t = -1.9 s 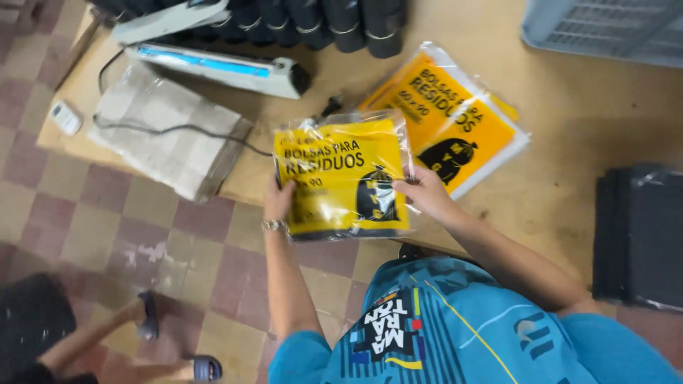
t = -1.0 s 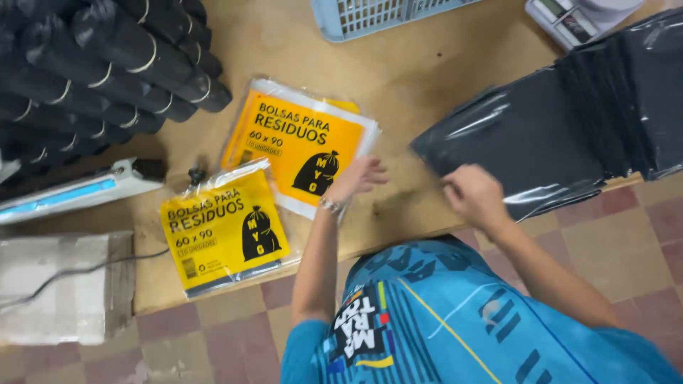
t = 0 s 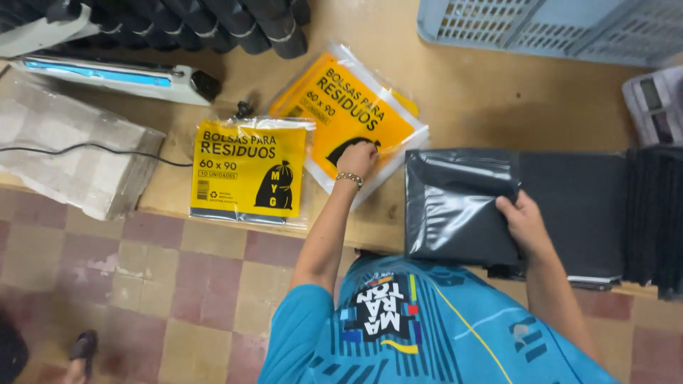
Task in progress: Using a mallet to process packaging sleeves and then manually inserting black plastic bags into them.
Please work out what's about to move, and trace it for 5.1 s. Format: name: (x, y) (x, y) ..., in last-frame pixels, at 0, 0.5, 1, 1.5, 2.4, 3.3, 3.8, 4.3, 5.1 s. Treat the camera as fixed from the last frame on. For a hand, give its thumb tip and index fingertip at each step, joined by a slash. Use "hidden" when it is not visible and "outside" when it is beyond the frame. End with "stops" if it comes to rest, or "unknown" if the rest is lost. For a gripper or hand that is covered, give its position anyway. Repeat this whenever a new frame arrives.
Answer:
yellow printed packaging sleeve: (347, 121) (356, 118) (354, 128) (361, 118) (361, 120) (362, 132) (380, 188) (265, 150) (237, 158)
folded black plastic bags: (462, 206) (393, 171) (481, 84) (454, 212) (450, 207) (400, 213) (385, 217) (268, 173) hidden
left hand: (379, 156)/(375, 156) (370, 160)/(368, 162) (393, 180)/(382, 155) (394, 164)/(388, 160) (388, 162)/(388, 162) (345, 199)/(339, 197) (364, 236)/(341, 215) (209, 173)/(224, 165) (312, 167)/(302, 163)
right hand: (500, 196)/(500, 194) (394, 137)/(392, 122) (515, 89)/(515, 87) (495, 205)/(490, 203) (485, 199)/(481, 197) (424, 152)/(430, 150) (443, 196)/(437, 201) (487, 207)/(506, 193) (518, 226)/(533, 211)

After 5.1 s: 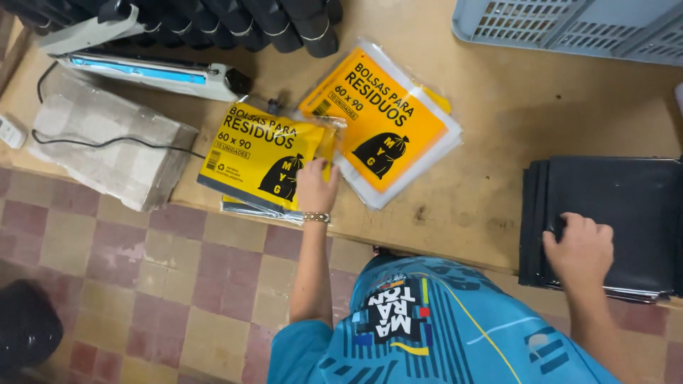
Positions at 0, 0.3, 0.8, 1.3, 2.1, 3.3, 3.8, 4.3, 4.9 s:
yellow printed packaging sleeve: (377, 119) (377, 119) (377, 119) (378, 120) (383, 97) (383, 130) (380, 139) (382, 135) (389, 130)
folded black plastic bags: (610, 219) (617, 218) (434, 199) (469, 192) (443, 196) (474, 207) (435, 206) (423, 204) (427, 205)
left hand: (337, 167)/(327, 162) (372, 181)/(369, 178) (415, 177)/(406, 161) (401, 162)/(397, 157) (398, 127)/(399, 127) (405, 161)/(407, 162) (426, 184)/(415, 158) (411, 157)/(410, 148) (404, 175)/(395, 179)
right hand: (548, 233)/(565, 218) (567, 235)/(570, 210) (425, 241)/(416, 220) (506, 188)/(503, 174) (475, 190)/(473, 183) (516, 203)/(514, 199) (450, 194)/(445, 183) (443, 181)/(430, 162) (457, 151)/(461, 155)

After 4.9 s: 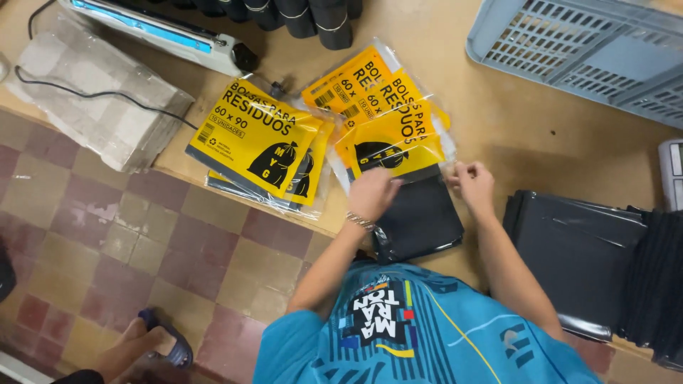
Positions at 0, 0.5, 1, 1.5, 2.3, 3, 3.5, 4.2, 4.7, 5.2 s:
yellow printed packaging sleeve: (393, 133) (401, 157) (386, 159) (255, 129) (264, 136) stops
yellow printed packaging sleeve: hidden hidden (378, 125) (378, 125) (378, 125) (381, 123) (379, 107) (382, 136) (388, 116) (391, 116)
folded black plastic bags: (416, 213) (414, 229) (383, 177) hidden hidden hidden hidden hidden hidden hidden
folded black plastic bags: (576, 261) (576, 261) (576, 261) (576, 261) (565, 260) (484, 220) (457, 215) (444, 83) (502, 201) (448, 217)
left hand: (399, 181)/(389, 183) (363, 217)/(359, 215) (303, 191)/(298, 193) (267, 200)/(262, 202) (451, 187)/(449, 191) (398, 175)/(391, 163) (382, 141)/(385, 142) (385, 176)/(389, 178) (394, 167)/(392, 166) (398, 159)/(397, 160)
right hand: (454, 166)/(456, 171) (454, 196)/(464, 187) (455, 129)/(459, 104) (362, 137)/(365, 119) (483, 250)/(488, 236) (515, 218)/(512, 210) (490, 208)/(488, 206) (453, 86)/(474, 85) (535, 202)/(543, 207) (479, 211)/(477, 211)

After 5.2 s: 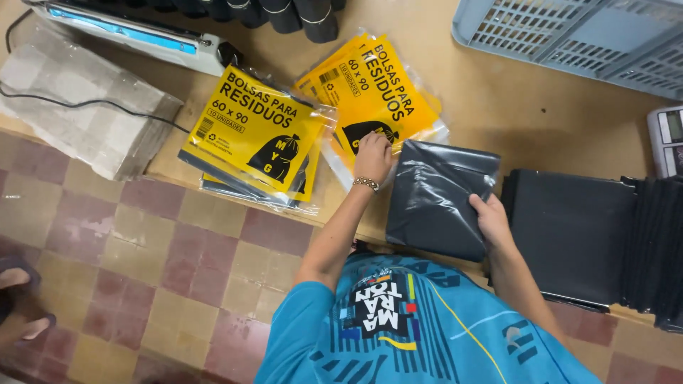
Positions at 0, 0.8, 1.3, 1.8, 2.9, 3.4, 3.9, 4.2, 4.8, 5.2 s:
yellow printed packaging sleeve: (379, 103) (370, 103) (377, 105) (417, 111) (323, 146) (240, 124) (244, 133) stops
yellow printed packaging sleeve: hidden hidden hidden hidden hidden (384, 116) (384, 116) (384, 116) (381, 111) (377, 98)
folded black plastic bags: (443, 198) (400, 195) (398, 198) (398, 198) (341, 170) hidden hidden hidden hidden hidden
folded black plastic bags: (571, 237) (571, 237) (571, 237) (571, 237) (571, 237) (570, 235) (571, 232) (466, 213) (481, 193) (464, 207)
left hand: (390, 146)/(388, 147) (379, 172)/(375, 160) (346, 183)/(339, 178) (361, 153)/(346, 150) (265, 148)/(281, 141) (268, 162)/(263, 147) (382, 177)/(383, 169) (433, 187)/(429, 175) (399, 169)/(391, 156) (391, 132)/(391, 132)
right hand: (473, 191)/(471, 191) (426, 158)/(430, 156) (425, 150)/(426, 152) (443, 182)/(445, 182) (455, 192)/(457, 180) (504, 238)/(537, 229) (519, 233)/(530, 231) (419, 244)/(426, 242) (519, 199)/(514, 191) (503, 202)/(497, 196)

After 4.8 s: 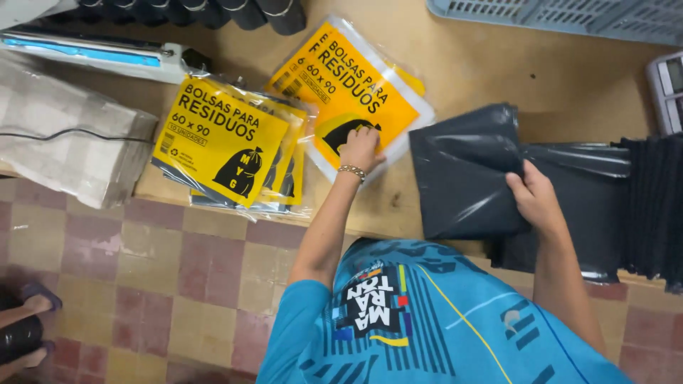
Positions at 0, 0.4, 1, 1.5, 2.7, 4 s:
yellow printed packaging sleeve: (357, 98) (349, 87) (354, 95) (352, 90) (356, 106) (384, 159)
folded black plastic bags: (470, 174) (454, 190) (455, 181) (407, 184) (406, 190) (405, 213)
left hand: (385, 156)/(376, 144) (369, 121)/(369, 120) (383, 141)/(378, 141) (383, 139)/(382, 133) (344, 187)/(342, 182) (360, 235)/(357, 229)
right hand: (510, 175)/(505, 166) (495, 180)/(487, 173) (501, 170)/(492, 160) (436, 166)/(426, 155) (433, 131)/(438, 135) (452, 195)/(456, 199)

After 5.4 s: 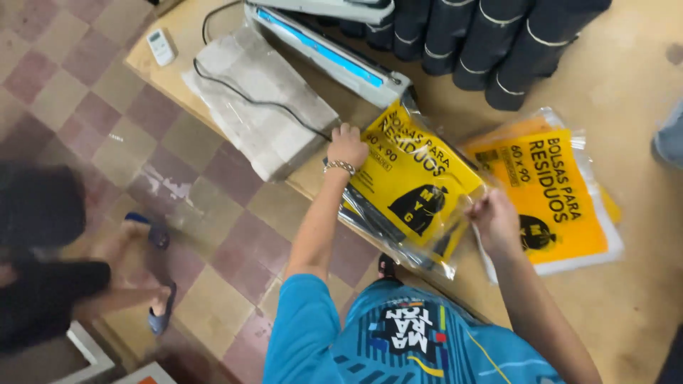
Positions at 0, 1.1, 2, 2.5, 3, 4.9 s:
yellow printed packaging sleeve: (416, 176) (438, 181) (418, 205) (425, 200) (419, 191) (572, 263)
left hand: (364, 145)/(357, 138) (386, 164)/(383, 143) (388, 205)/(389, 205) (381, 185)/(365, 168) (382, 174)/(367, 163) (571, 249)/(557, 203)
right hand: (491, 191)/(485, 199) (433, 217)/(451, 211) (443, 227)/(462, 219) (433, 215)/(445, 222) (429, 210)/(458, 211) (584, 304)/(571, 274)

